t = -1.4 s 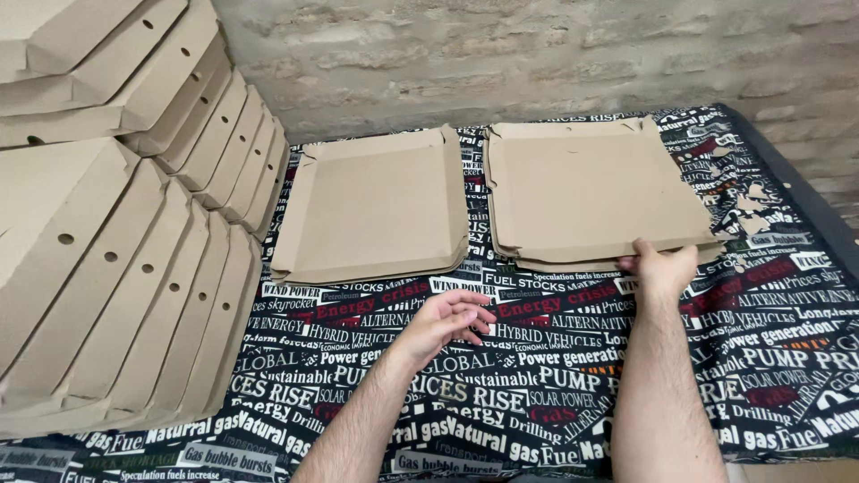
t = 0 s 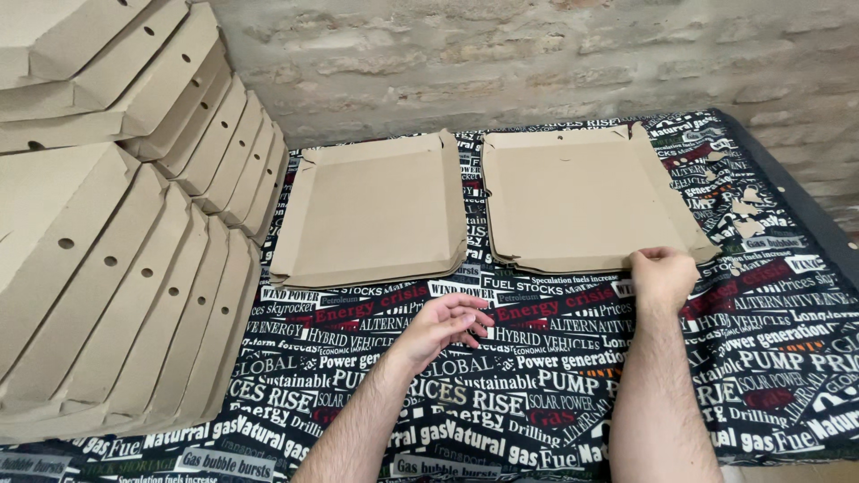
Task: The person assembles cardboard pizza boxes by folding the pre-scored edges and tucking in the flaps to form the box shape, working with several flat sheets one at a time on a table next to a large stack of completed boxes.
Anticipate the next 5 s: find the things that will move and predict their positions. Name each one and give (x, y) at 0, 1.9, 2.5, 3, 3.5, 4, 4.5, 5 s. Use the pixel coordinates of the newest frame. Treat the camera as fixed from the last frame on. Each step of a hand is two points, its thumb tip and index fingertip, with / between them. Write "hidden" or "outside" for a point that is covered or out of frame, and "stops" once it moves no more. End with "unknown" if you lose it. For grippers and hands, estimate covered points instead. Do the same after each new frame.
flattened cardboard box lid: (585, 196) (523, 246) stops
cardboard pizza box lid: (34, 239) outside (398, 278) (433, 280) (428, 273) (416, 258) (468, 210) (703, 179)
cardboard pizza box base tray: hidden hidden hidden hidden hidden hidden (405, 375) (416, 289)
left hand: (473, 316)/(486, 304) (6, 348)/outside (493, 342)/(495, 347) (398, 305)/(371, 286) (347, 299)/(322, 288) (324, 295)/(295, 272) (314, 301)/(284, 267) (441, 388)/(455, 359)

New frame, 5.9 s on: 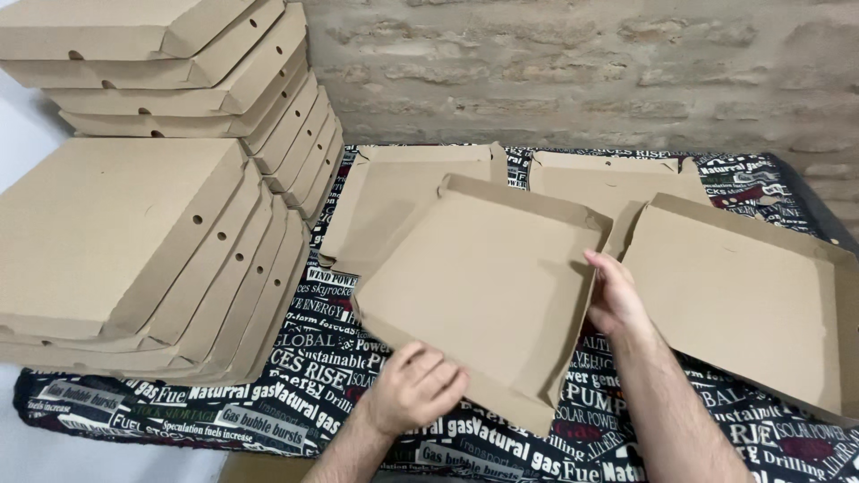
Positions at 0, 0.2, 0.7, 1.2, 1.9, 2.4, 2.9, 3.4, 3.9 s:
cardboard pizza box base tray: (481, 295) (496, 243) (485, 224) (512, 249) (554, 198) (537, 196) (524, 245) (550, 213) (562, 210)
left hand: (461, 362)/(460, 366) (423, 302)/(383, 279) (401, 247)/(392, 239) (421, 273)/(420, 263) (502, 316)/(500, 311) (455, 271)/(434, 244) (407, 259)/(408, 239) (507, 322)/(489, 295) (497, 310)/(492, 303)
right hand: (593, 251)/(581, 257) (590, 252)/(593, 254) (641, 252)/(587, 244) (612, 256)/(602, 257) (582, 259)/(590, 257) (572, 265)/(582, 256) (631, 259)/(609, 261) (587, 268)/(591, 272) (589, 265)/(589, 263)

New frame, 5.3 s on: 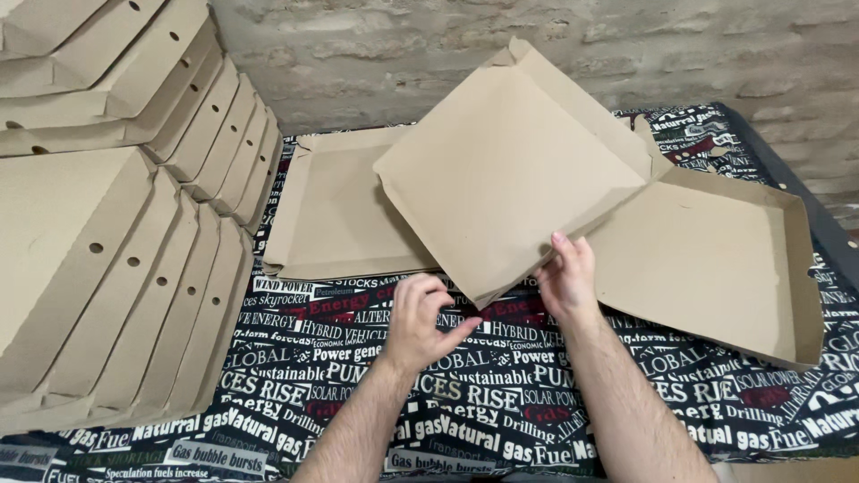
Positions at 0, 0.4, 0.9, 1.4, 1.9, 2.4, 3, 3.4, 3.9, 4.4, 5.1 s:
cardboard pizza box lid: (698, 262) (698, 262) (698, 262) (698, 262) (698, 262) (698, 262) (687, 258) (682, 244) (509, 199) (480, 218) (511, 195)
cardboard pizza box base tray: (513, 177) (499, 176) (485, 182) (378, 191) (347, 201) (351, 204) (337, 209) (297, 211) stops
left hand: (471, 312)/(449, 296) (477, 312)/(472, 305) (411, 265)/(393, 254) (347, 238)/(342, 240) (335, 248)/(332, 259) (358, 256)/(362, 261) (389, 263)/(391, 266) (405, 271)/(407, 273) (430, 285)/(415, 259) (361, 255)/(366, 252) (469, 308)/(456, 304)
right hand: (558, 235)/(560, 236) (530, 238)/(535, 234) (572, 233)/(562, 227) (547, 233)/(544, 218) (539, 236)/(532, 232) (525, 257)/(520, 254) (773, 321)/(803, 325) (780, 314)/(787, 303) (627, 248)/(629, 252) (583, 236)/(582, 244) (546, 247)/(544, 240)

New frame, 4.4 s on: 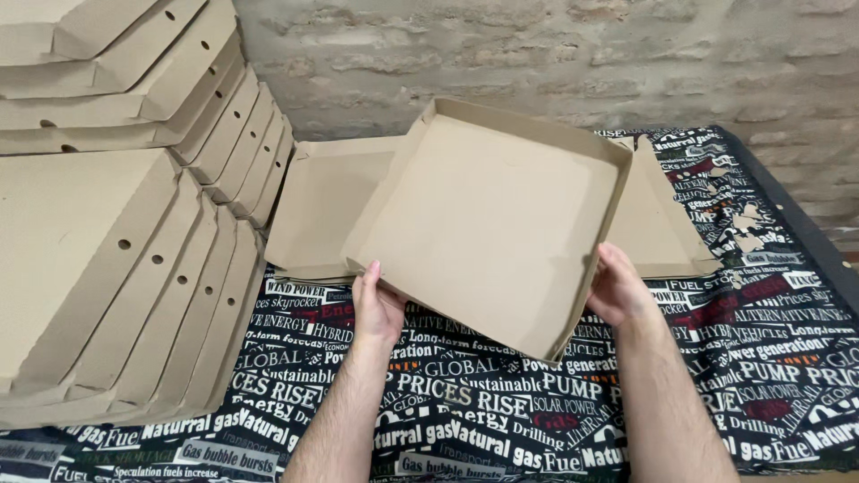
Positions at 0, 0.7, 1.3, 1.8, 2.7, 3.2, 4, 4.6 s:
cardboard pizza box lid: (494, 225) (524, 205) (523, 200) (473, 206) (526, 214) (531, 205) (486, 217) (496, 251)
left hand: (374, 259)/(379, 256) (481, 313)/(467, 309) (425, 275)/(414, 255) (381, 265)/(377, 256) (459, 300)/(451, 290) (486, 322)/(485, 317) (396, 270)/(393, 259) (368, 253)/(395, 254)
right hand: (591, 247)/(589, 255) (554, 257)/(552, 250) (562, 260)/(558, 249) (635, 268)/(560, 235) (587, 249)/(585, 252) (563, 253)/(569, 243) (617, 262)/(565, 234) (600, 254)/(591, 256)

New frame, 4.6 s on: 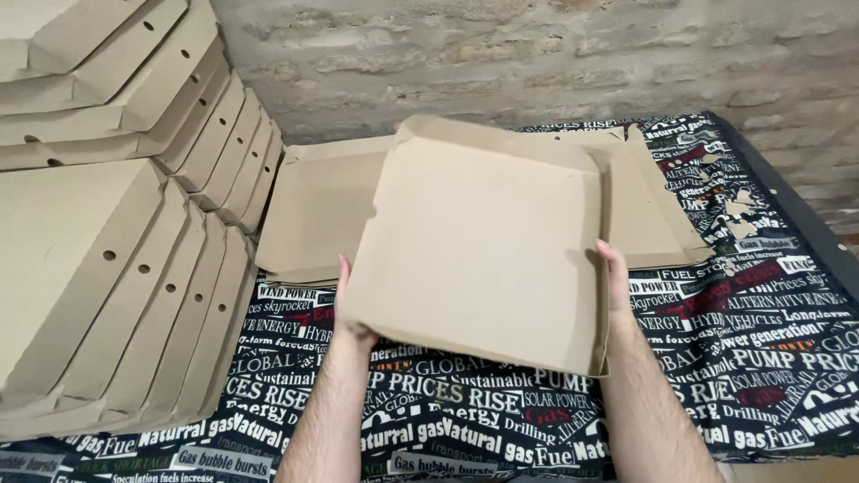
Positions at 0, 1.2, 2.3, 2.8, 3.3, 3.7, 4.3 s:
cardboard pizza box lid: (483, 248) (548, 190) (476, 197) (592, 171) (596, 195) stops
left hand: (357, 255)/(386, 254) (478, 320)/(467, 312) (413, 271)/(402, 258) (432, 280)/(438, 271) (436, 284)/(443, 280) stops
right hand: (589, 247)/(580, 249) (583, 242)/(587, 235) (565, 251)/(550, 236) (626, 225)/(639, 218) (613, 251)/(624, 256) (607, 254)/(616, 269) (575, 271)/(592, 250)

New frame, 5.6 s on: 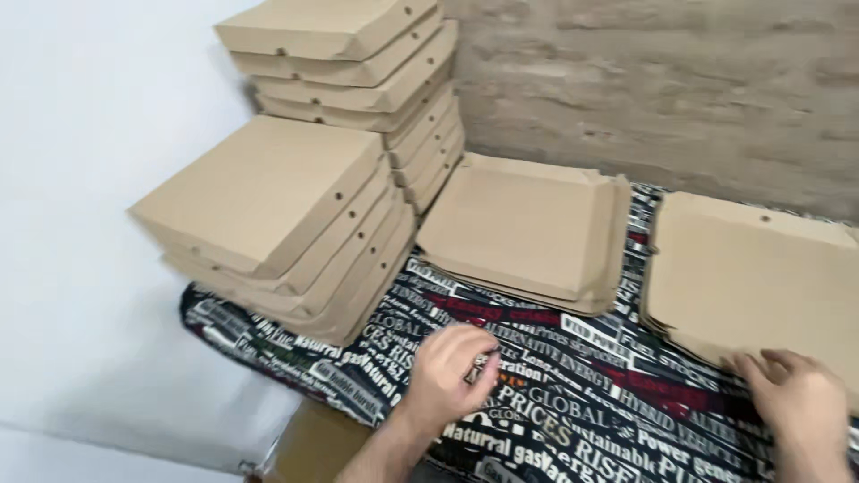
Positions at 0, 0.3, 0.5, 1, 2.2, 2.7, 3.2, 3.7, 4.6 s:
cardboard pizza box lid: (258, 188) (258, 188) (258, 188) (266, 165) (613, 275) (607, 278) (696, 257) outside outside
cardboard pizza box base tray: hidden hidden hidden hidden hidden hidden (570, 387) (601, 327) (597, 323)
left hand: (493, 353)/(492, 340) (311, 286)/(245, 284) (308, 271)/(249, 256) (241, 238)/(222, 202) (518, 260)/(499, 247) (493, 266)/(496, 254) (481, 258)/(501, 245) (508, 300)/(495, 309) (503, 304)/(498, 295)
right hand: (732, 354)/(754, 359) (737, 345)/(752, 341) (722, 348)/(730, 339) (716, 344)/(730, 340) (728, 343)/(728, 334) (731, 325)/(729, 322) outside outside (732, 339)/(726, 347)

